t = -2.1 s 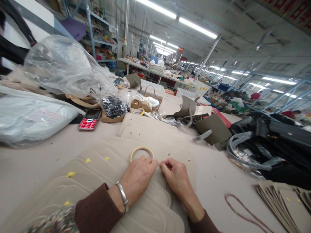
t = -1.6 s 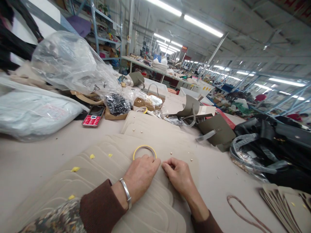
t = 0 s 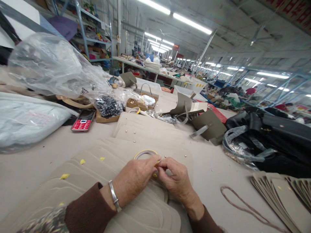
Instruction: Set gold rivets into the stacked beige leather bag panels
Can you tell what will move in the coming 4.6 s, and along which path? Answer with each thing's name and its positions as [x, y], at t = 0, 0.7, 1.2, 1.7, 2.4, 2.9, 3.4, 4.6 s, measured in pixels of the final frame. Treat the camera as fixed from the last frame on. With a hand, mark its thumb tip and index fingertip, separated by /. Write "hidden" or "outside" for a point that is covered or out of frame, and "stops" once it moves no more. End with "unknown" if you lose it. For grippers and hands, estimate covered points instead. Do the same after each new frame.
left hand: [154, 169]/[160, 163] [157, 167]/[157, 172] [153, 167]/[156, 166] [152, 173]/[155, 173] [150, 172]/[155, 173] [157, 167]/[163, 167] [157, 172]/[162, 169] [144, 167]/[151, 169]
right hand: [161, 167]/[157, 170] [166, 162]/[168, 166] [169, 167]/[169, 170] [167, 179]/[166, 185] [166, 177]/[164, 182] [168, 171]/[163, 170] [167, 171]/[163, 174] [167, 160]/[165, 162]

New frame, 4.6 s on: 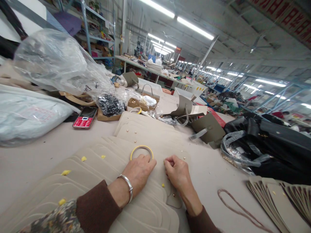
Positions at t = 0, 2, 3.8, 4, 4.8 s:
yellow tape roll: [141, 155] [115, 125] outside stops
stack of beige leather panels with yellow tape bits: [102, 176] [102, 176] outside outside outside
left hand: [144, 167]/[151, 169] [124, 142]/[135, 120] unknown
right hand: [166, 161]/[164, 163] [133, 170]/[136, 164] unknown

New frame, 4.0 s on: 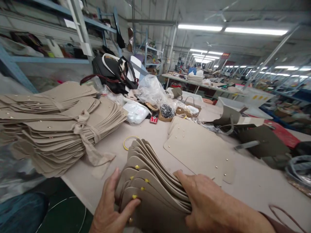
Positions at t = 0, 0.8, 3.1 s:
stack of beige leather panels with yellow tape bits: [152, 188] [163, 192] [166, 205]
left hand: [132, 193]/[116, 170] [137, 211]/[137, 199] [149, 203]/[182, 189]
right hand: [193, 216]/[179, 190] [202, 224]/[179, 186] outside/[235, 219]

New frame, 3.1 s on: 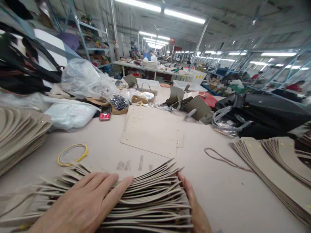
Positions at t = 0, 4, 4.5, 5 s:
stack of beige leather panels with yellow tape bits: [129, 201] hidden hidden [101, 181]

